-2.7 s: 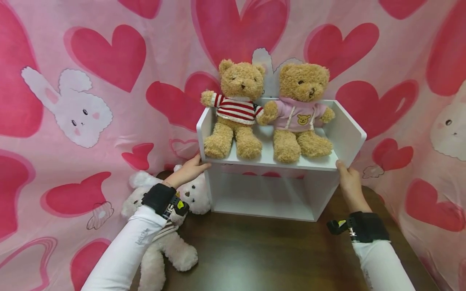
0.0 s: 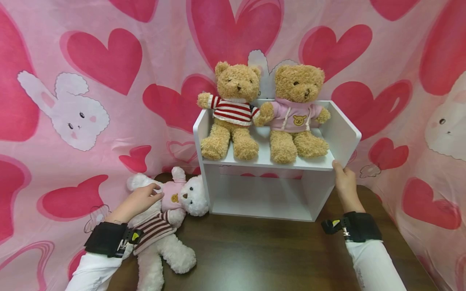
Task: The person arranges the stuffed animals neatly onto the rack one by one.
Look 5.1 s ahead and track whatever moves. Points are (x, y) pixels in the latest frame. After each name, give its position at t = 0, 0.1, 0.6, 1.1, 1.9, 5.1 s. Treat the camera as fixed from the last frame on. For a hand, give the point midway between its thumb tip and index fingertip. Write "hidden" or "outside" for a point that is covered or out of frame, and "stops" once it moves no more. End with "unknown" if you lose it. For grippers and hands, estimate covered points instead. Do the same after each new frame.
left hand: (160, 195) (157, 197) (144, 205) (132, 214) (130, 224) (141, 229)

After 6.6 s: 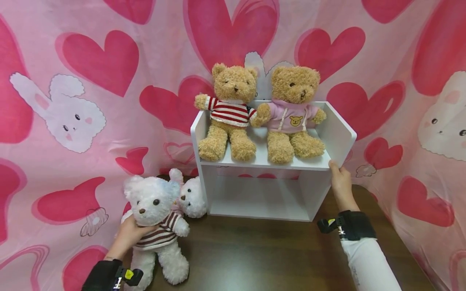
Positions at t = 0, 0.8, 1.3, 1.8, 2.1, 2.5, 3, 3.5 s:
white teddy bear in brown striped sweater: (157, 231) (164, 231) (171, 228) (181, 225) (186, 224) (196, 222) (205, 220) (213, 215)
left hand: (149, 222) (160, 220) (166, 216) (175, 213) (181, 211) (192, 208) (199, 206) (208, 201)

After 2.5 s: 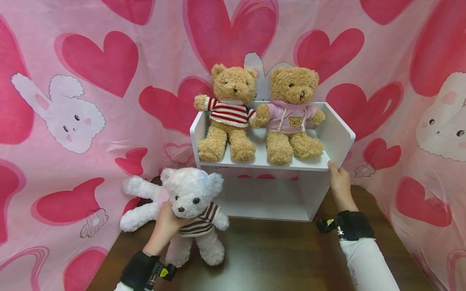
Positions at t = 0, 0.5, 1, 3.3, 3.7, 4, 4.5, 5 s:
white teddy bear in brown striped sweater: (195, 222) (205, 221) (212, 216) (229, 199) (231, 197) (234, 194) (235, 189) (236, 186)
left hand: (192, 209) (199, 206) (208, 202) (222, 191) (224, 189) (226, 187) (227, 182) (229, 177)

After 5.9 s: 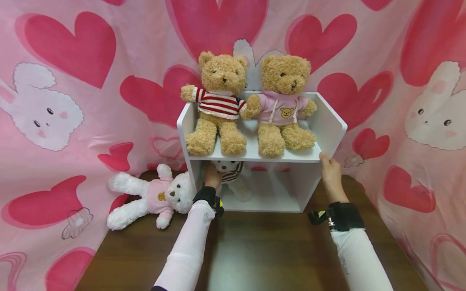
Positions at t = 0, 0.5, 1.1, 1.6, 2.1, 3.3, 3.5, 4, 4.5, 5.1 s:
left hand: (217, 165) (215, 171) (217, 170) (221, 176) unknown

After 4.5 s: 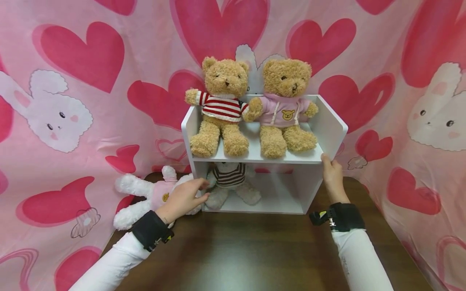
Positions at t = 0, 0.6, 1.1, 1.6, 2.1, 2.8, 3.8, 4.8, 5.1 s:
left hand: (207, 192) (188, 185) (176, 189) (173, 192) (171, 193) (170, 195) (173, 197) (173, 205) (173, 205)

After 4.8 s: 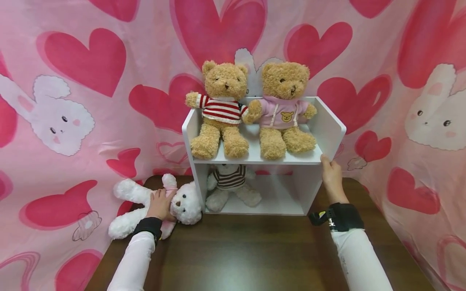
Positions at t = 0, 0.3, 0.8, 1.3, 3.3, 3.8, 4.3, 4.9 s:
white teddy bear in pink shirt: (162, 205) (161, 206) (159, 209) (156, 212) hidden (191, 225) (199, 225) (210, 223)

